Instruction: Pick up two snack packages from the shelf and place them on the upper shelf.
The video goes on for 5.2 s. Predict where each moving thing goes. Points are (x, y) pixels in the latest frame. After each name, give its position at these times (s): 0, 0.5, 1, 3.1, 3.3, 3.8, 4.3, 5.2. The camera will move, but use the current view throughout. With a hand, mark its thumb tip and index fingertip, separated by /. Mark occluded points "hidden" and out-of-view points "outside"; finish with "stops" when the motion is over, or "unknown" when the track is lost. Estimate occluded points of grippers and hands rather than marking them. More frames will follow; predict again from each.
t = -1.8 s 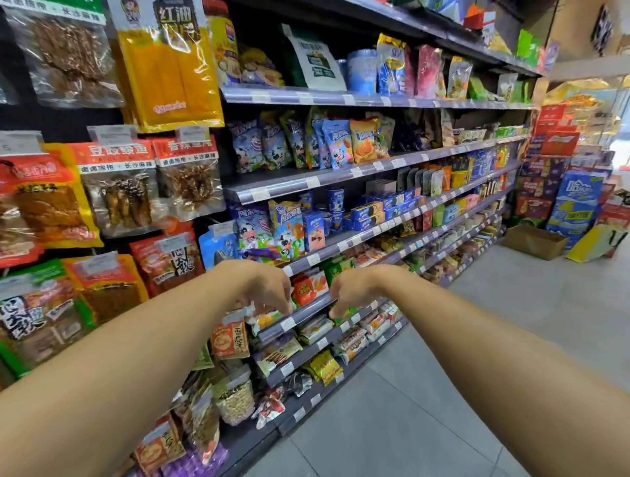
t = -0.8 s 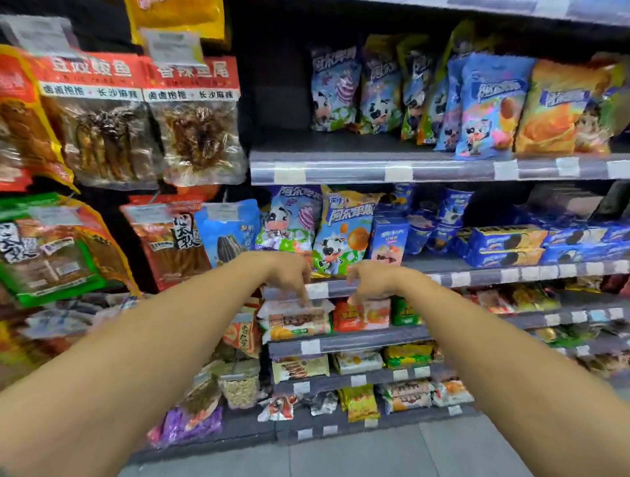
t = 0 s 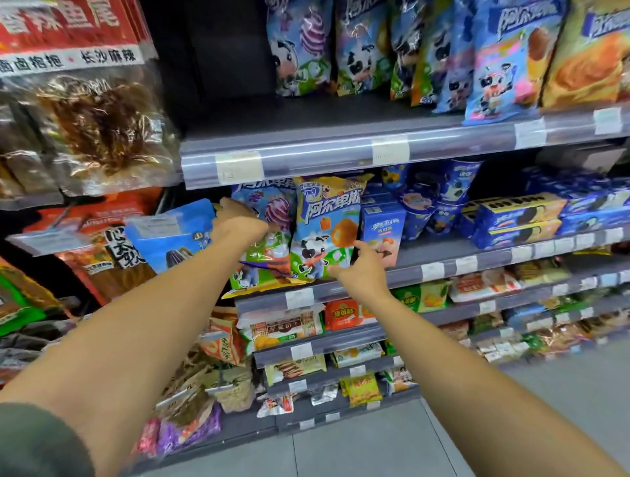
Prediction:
purple-topped Alpenliebe candy bag: (266, 224) (264, 227) (256, 239) (282, 227) (283, 152) (283, 75) (252, 25) (263, 27)
yellow-topped Alpenliebe candy bag: (327, 226) (329, 225) (328, 226) (467, 217) (484, 166) (434, 99) (376, 26) (364, 43)
left hand: (281, 224)/(222, 203) (285, 227)/(242, 216) (276, 251)/(247, 252) (291, 297)/(268, 255) (296, 209)/(275, 175) (312, 96)/(281, 89) (274, 37)/(250, 25) (274, 47)/(262, 31)
right hand: (325, 265)/(352, 240) (319, 258)/(354, 244) (323, 255)/(359, 238) (466, 245)/(483, 245) (482, 192)/(492, 187) (448, 108)/(454, 111) (375, 25)/(393, 28) (366, 61)/(376, 50)

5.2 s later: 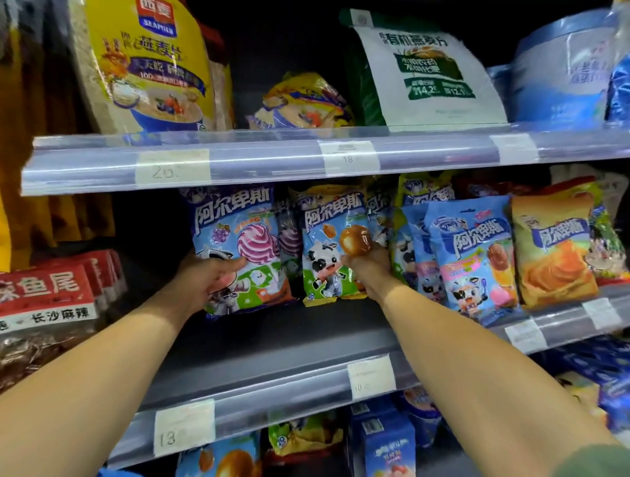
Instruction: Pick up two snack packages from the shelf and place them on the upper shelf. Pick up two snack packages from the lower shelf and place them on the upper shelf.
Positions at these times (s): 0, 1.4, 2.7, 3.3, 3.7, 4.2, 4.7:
purple-topped Alpenliebe candy bag: (239, 248) (263, 248) (264, 258) stops
yellow-topped Alpenliebe candy bag: (222, 460) (222, 460) (222, 460) (222, 460) (228, 465) outside outside
yellow-topped Alpenliebe candy bag: (303, 433) (303, 433) (303, 433) (303, 433) (303, 433) (287, 425) (294, 415)
left hand: (248, 264)/(239, 250) (272, 275)/(254, 257) (296, 446)/(284, 380) outside outside outside outside
right hand: (339, 260)/(349, 249) (353, 326)/(353, 315) (354, 411)/(343, 366) outside outside (277, 456)/(304, 396) (268, 409)/(320, 381)

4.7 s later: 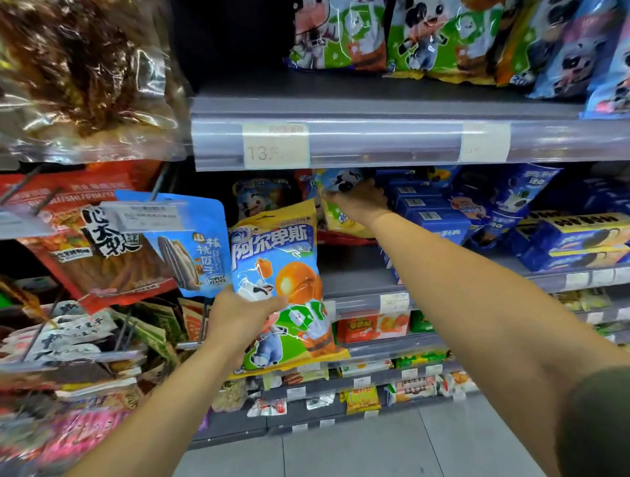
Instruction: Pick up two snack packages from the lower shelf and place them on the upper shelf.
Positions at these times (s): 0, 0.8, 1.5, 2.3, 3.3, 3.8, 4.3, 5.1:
yellow-topped Alpenliebe candy bag: (282, 290) (274, 299) (273, 377) (387, 321) outside outside outside outside
yellow-topped Alpenliebe candy bag: (345, 202) (329, 208) (359, 260) outside outside outside outside outside
left hand: (287, 297)/(265, 297) (280, 303)/(265, 294) (287, 405)/(265, 379) (451, 433)/(391, 428) outside outside outside (392, 35)/outside
right hand: (321, 191)/(370, 180) (311, 199)/(332, 200) (353, 275)/(384, 265) outside outside outside (460, 19)/outside (459, 46)/outside

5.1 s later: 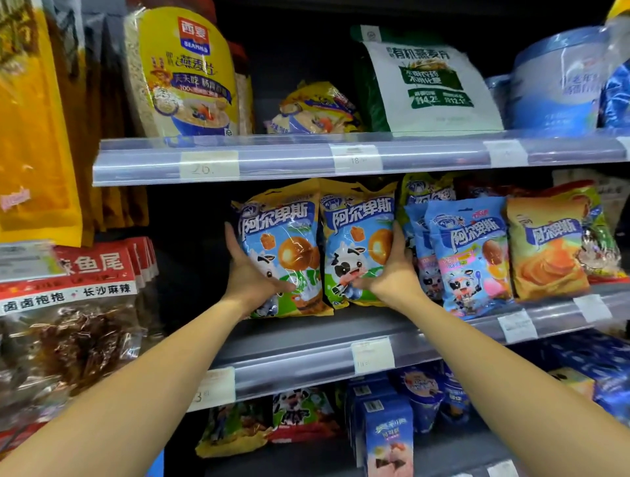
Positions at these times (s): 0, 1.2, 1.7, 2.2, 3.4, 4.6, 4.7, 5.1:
yellow-topped Alpenliebe candy bag: (282, 251) (283, 298) stops
yellow-topped Alpenliebe candy bag: (358, 244) (357, 290) stops
yellow-topped Alpenliebe candy bag: (233, 429) (233, 429) (233, 429) (233, 429) (232, 435) (217, 464) (216, 467) outside
red-topped Alpenliebe candy bag: (301, 415) (301, 415) (301, 415) (301, 415) (288, 399) (280, 416) (277, 423) (294, 460)
left hand: (299, 286)/(231, 224) (285, 301)/(274, 270) outside outside (258, 428)/(226, 432) (239, 468)/(191, 474) outside outside
right hand: (347, 283)/(391, 221) (358, 301)/(363, 277) outside/(360, 457) outside/(318, 471) (286, 403)/(306, 389) (262, 431)/(307, 422) (261, 444)/(311, 422) outside/(335, 445)

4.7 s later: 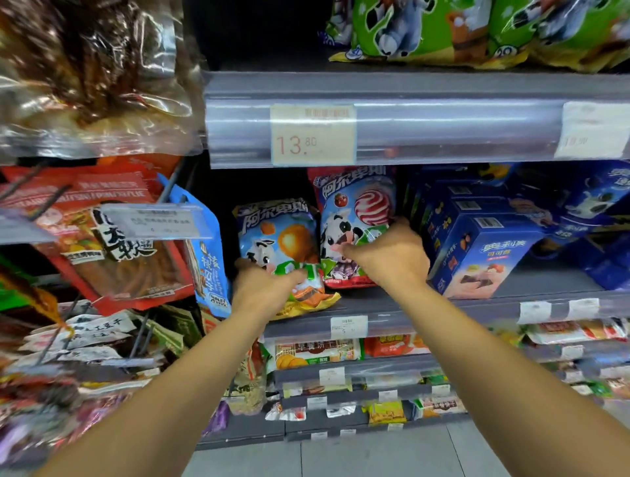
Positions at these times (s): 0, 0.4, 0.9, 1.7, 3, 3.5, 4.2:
yellow-topped Alpenliebe candy bag: (283, 256) (300, 286) outside hidden outside outside outside
red-topped Alpenliebe candy bag: (355, 224) (395, 258) (608, 465) outside outside outside outside
left hand: (305, 268)/(256, 265) (322, 299)/(252, 278) outside/(286, 398) unknown
right hand: (334, 243)/(389, 231) (374, 284)/(438, 254) outside unknown

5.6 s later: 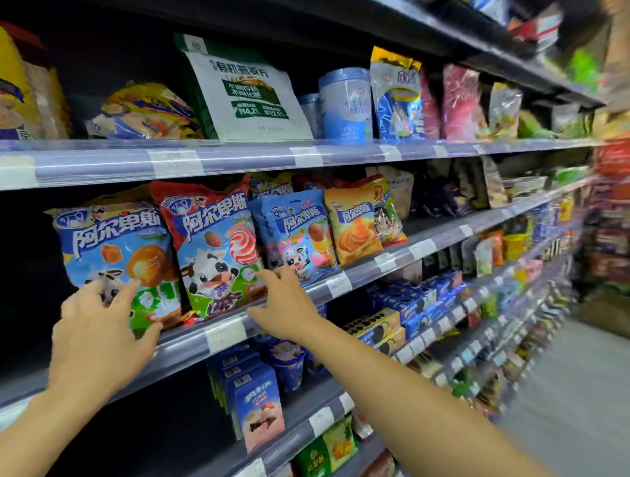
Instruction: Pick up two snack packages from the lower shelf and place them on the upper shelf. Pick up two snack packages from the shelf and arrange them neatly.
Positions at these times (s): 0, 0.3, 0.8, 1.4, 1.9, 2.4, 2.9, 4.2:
beige hawthorn roll pouch: (493, 182) (493, 182) (493, 182) (493, 182) (493, 182) (493, 182) (496, 182) (474, 189)
left hand: (152, 335)/(130, 294) (197, 344)/(187, 306) (418, 347)/(390, 315) outside/(595, 320) (602, 233)/(577, 230) (558, 218)/(539, 219) (507, 183)/(485, 180) (474, 191)/(481, 192)
right hand: (249, 306)/(259, 273) (289, 319)/(296, 289) (478, 341)/(457, 310) outside outside/(620, 232) (586, 215)/(572, 214) (539, 191)/(528, 188) (488, 185)/(487, 176)

